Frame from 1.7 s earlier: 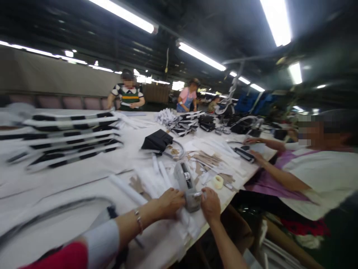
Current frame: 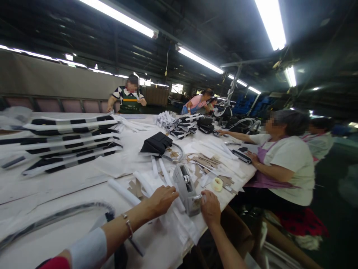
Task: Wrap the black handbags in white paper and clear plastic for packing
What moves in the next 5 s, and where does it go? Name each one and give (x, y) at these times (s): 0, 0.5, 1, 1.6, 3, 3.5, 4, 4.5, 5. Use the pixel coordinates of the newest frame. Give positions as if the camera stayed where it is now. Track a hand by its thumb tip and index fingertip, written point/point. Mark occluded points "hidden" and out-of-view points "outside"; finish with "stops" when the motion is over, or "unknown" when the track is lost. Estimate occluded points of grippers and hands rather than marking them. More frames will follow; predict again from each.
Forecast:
coiled grey strap: hidden hidden hidden (171, 154) (210, 163) (81, 220) outside outside (28, 259)
left hand: (170, 200)/(176, 200) (172, 203)/(176, 202) (169, 198)/(173, 198) (159, 191)/(162, 188) (204, 168)/(206, 166) (45, 232)/(79, 220) outside (7, 244)/(28, 228) outside/(23, 228)

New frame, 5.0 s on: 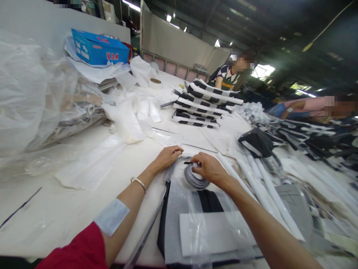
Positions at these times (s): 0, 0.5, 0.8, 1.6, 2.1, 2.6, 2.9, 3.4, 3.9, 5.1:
coiled grey strap: (196, 176) (192, 170) (192, 169) (189, 167) (190, 166) (190, 166) (189, 167) (192, 171) stops
brown and white paper strip: hidden hidden hidden hidden hidden hidden (238, 172) (233, 164) (194, 155) (190, 154)
left hand: (180, 152)/(183, 152) (182, 160)/(186, 155) (184, 158)/(188, 154) (186, 160)/(183, 156) (183, 160)/(184, 157) (183, 161)/(184, 158) (183, 161)/(184, 157) (191, 155)/(191, 152) (197, 159)/(197, 158) (194, 151)/(191, 155)
right hand: (195, 168)/(191, 165) (192, 163)/(188, 158) (190, 163)/(187, 157) (187, 161)/(190, 157) (243, 170)/(245, 173) (241, 176)/(241, 175) (246, 175)/(243, 175) (234, 163)/(229, 165) (194, 165)/(194, 167) unknown

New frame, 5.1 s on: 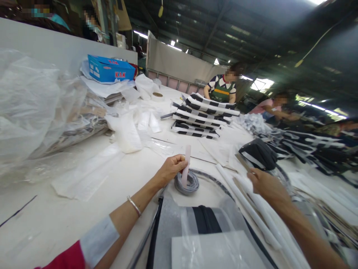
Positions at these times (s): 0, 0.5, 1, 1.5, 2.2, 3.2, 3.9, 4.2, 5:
coiled grey strap: (187, 182) (187, 182) (188, 181) (187, 182) (187, 180) (185, 182) (187, 192) (188, 193) (190, 195)
brown and white paper strip: (186, 164) (193, 171) (197, 180) (192, 182) (187, 170) (182, 161) (184, 169) (185, 169) (189, 175)
left hand: (189, 162)/(187, 166) (193, 170)/(188, 173) (183, 176)/(185, 164) (181, 174)/(183, 164) (181, 172)/(185, 162) (186, 166)/(180, 170) (187, 174)/(177, 177) (186, 175)/(180, 174) (187, 184)/(191, 177)

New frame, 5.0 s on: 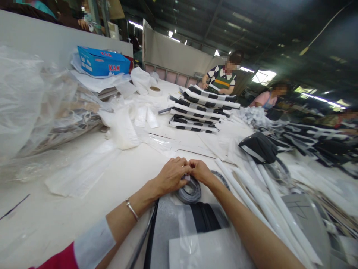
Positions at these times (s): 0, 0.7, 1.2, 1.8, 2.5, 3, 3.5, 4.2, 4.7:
coiled grey strap: (189, 190) (189, 188) (189, 187) (188, 188) (186, 188) (183, 177) (181, 175) (181, 175) (186, 178)
brown and white paper strip: (188, 170) (186, 173) (185, 174) (185, 175) (185, 173) (182, 168) (181, 168) (181, 167) (183, 170)
left hand: (185, 179)/(190, 172) (186, 178)/(185, 174) (185, 176)/(181, 173) (183, 177)/(185, 173) (182, 177)/(186, 173) (181, 170)/(180, 164) (180, 167)/(179, 163) (182, 167)/(178, 162) (182, 172)/(181, 165)
right hand: (186, 171)/(188, 172) (186, 171)/(187, 171) (187, 171)/(185, 174) (187, 175)/(185, 176) (189, 179)/(187, 178) (205, 179)/(203, 173) outside outside unknown

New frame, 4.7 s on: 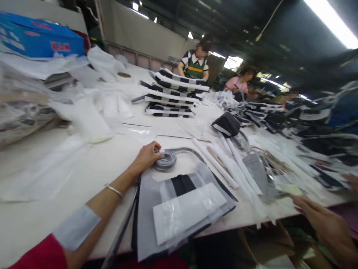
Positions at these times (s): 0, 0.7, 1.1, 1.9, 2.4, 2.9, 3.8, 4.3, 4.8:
black handbag with white paper and plastic wrap: (182, 205) (182, 205) (182, 205) (182, 205) (182, 205) (182, 205) (182, 205) (182, 205) (187, 191)
coiled grey strap: (165, 160) (164, 162) (163, 163) (163, 162) (163, 163) (166, 163) (179, 149) (179, 149) (182, 151)
left hand: (160, 155)/(159, 149) (161, 155)/(160, 150) (160, 157)/(160, 150) (161, 155)/(160, 150) (159, 155)/(159, 149) (151, 147)/(152, 141) (151, 144)/(151, 140) (154, 144)/(151, 142) unknown

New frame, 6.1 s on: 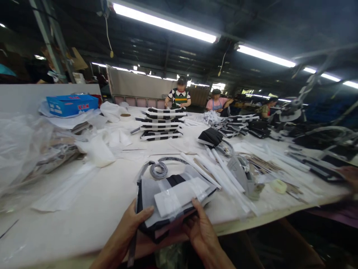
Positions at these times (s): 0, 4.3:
black handbag with white paper and plastic wrap: (175, 199) (189, 149)
left hand: (153, 206)/(152, 196) (143, 171)/(146, 166)
right hand: (193, 197)/(190, 202) (211, 140)/(215, 140)

